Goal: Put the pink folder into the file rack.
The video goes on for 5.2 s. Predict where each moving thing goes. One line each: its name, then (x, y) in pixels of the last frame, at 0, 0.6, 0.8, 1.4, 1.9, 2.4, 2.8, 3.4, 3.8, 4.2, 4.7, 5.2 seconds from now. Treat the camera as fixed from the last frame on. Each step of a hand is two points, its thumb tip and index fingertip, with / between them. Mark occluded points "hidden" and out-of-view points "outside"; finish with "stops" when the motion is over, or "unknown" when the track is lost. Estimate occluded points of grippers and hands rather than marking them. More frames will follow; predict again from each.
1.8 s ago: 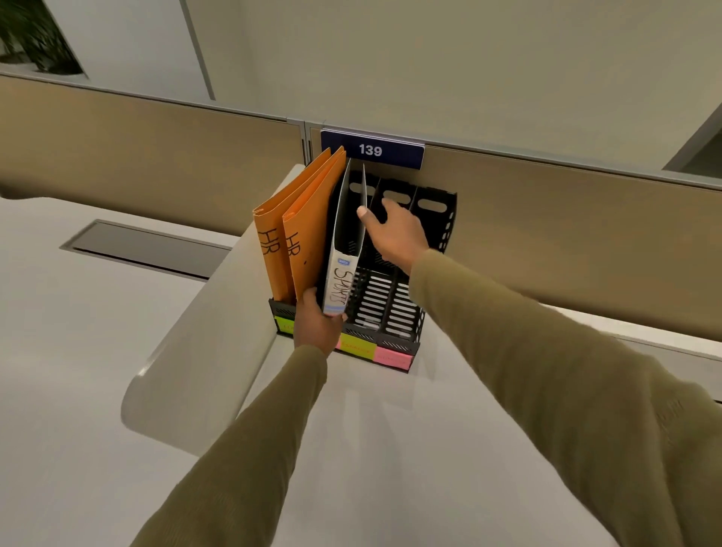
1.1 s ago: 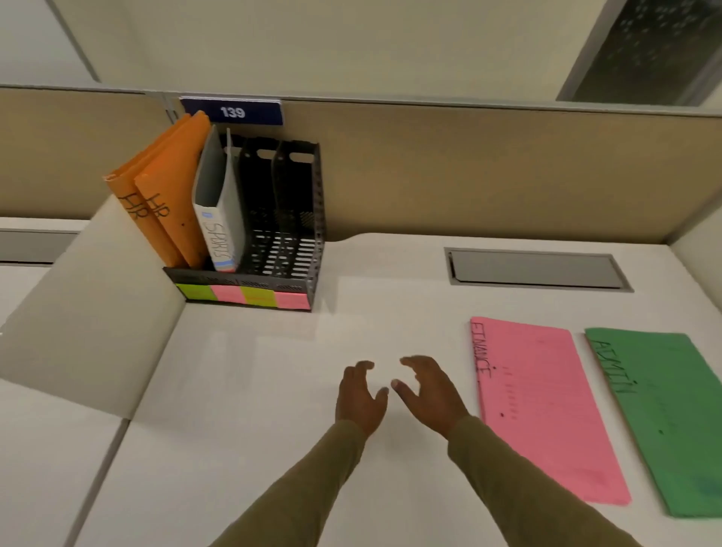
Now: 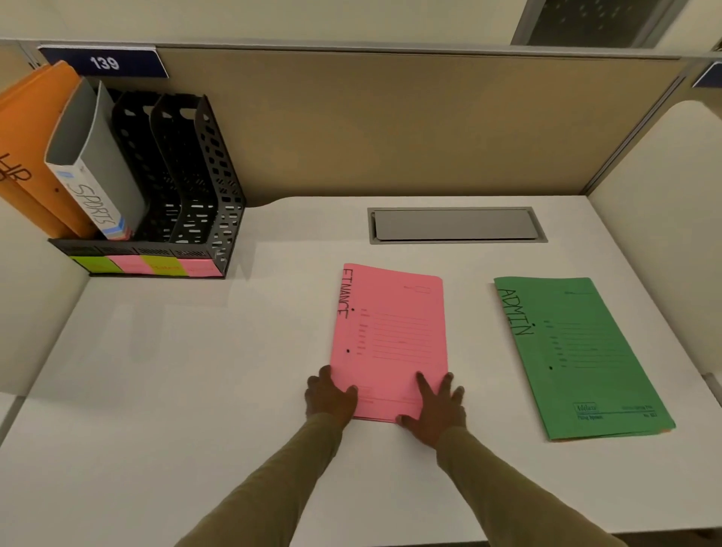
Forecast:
pink FINANCE folder: (390, 342) (375, 341) (374, 341) (338, 352) (313, 366) (304, 285) (226, 186) (122, 116) (134, 120) (126, 138) (121, 156) (114, 156)
green ADMIN folder: (575, 353) (574, 354) (557, 353) (470, 353) (449, 337) stops
left hand: (352, 387)/(328, 370) (363, 404)/(350, 365) (358, 402)/(345, 367) (305, 423)/(290, 389) (254, 405)/(228, 380) (207, 332)/(220, 313) (109, 294)/(110, 267) (103, 206)/(103, 182) (119, 198)/(118, 186) (125, 202)/(129, 195) (137, 234)/(127, 230) (229, 355)/(219, 358)
right hand: (397, 416)/(421, 371) (521, 397)/(543, 362) (505, 397)/(519, 360) (394, 424)/(409, 374) (334, 422)/(357, 384) (280, 279)/(298, 298) (129, 67)/(164, 108) (34, 1)/outside (65, 27)/(88, 16) (65, 64)/(97, 40) (105, 138)/(139, 126) (286, 343)/(309, 334)

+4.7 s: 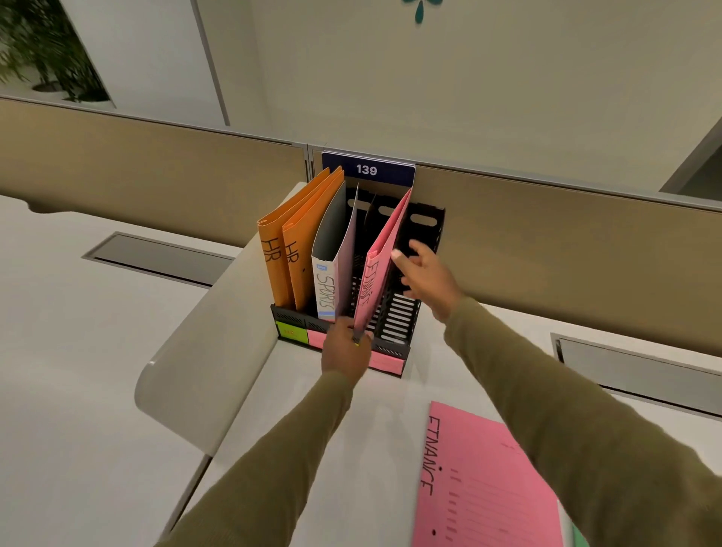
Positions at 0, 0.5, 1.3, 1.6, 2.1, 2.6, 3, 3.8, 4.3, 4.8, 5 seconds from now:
pink FINANCE folder: (380, 259) (346, 260) stops
pink FINANCE folder: (483, 485) (483, 485) (507, 501) (501, 372) (436, 228) (383, 238) (353, 233) (363, 232) (368, 255) stops
left hand: (370, 333)/(358, 324) (424, 491)/(402, 483) (498, 482)/(510, 472) (486, 432)/(502, 415) (401, 321)/(412, 296) (380, 296)/(374, 277) (351, 299)/(340, 283) (354, 288)/(357, 277) (369, 323)/(365, 308) (478, 481)/(467, 456) outside/(518, 526)
right hand: (395, 253)/(410, 239) (499, 504)/(513, 492) (546, 471)/(532, 483) (578, 306)/(521, 324) (458, 172)/(449, 165) (387, 170)/(402, 138) (337, 149)/(364, 104) (342, 162)/(369, 119) (390, 246)/(411, 229) (532, 479)/(544, 458) outside

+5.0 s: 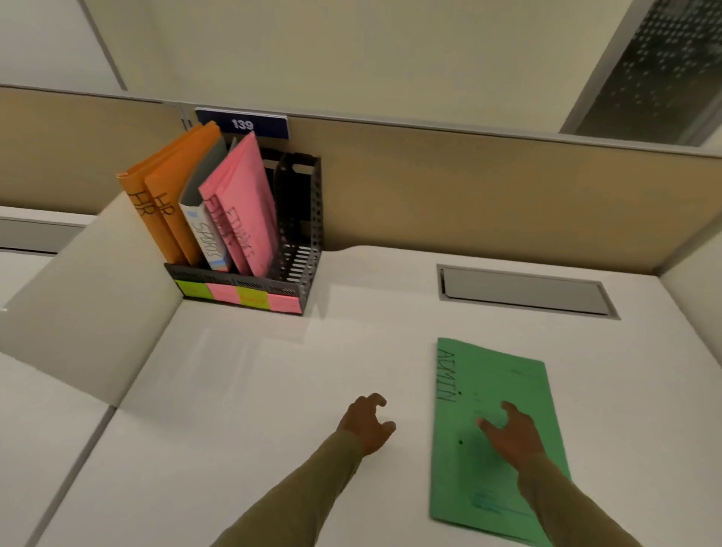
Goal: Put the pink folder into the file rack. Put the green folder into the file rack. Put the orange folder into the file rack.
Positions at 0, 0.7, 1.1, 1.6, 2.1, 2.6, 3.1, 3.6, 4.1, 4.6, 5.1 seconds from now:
green ADMIN folder: (494, 434) (482, 440) (436, 424) (371, 262) (260, 193) (281, 186) (280, 207) (283, 214) stops
orange ADMIN folder: hidden hidden (428, 402) (428, 402) (428, 402) (428, 402) (428, 402) (428, 402) (428, 402) (440, 428) (411, 350)
left hand: (394, 424)/(384, 406) (424, 445)/(402, 437) (392, 410)/(384, 403) (313, 338)/(327, 312) (248, 276)/(251, 238) (268, 254)/(279, 223) (267, 266)/(274, 260) (274, 280)/(265, 272) (358, 397)/(346, 389) (399, 413)/(389, 412) (390, 363)/(399, 350)
right hand: (478, 421)/(503, 405) (485, 466)/(518, 440) (451, 424)/(474, 424) (416, 246)/(414, 261) (264, 72)/(273, 116) (283, 80)/(287, 117) (275, 123)/(291, 149) (291, 174)/(298, 202) (409, 389)/(429, 385) (457, 445)/(490, 438) (450, 288)/(433, 311)

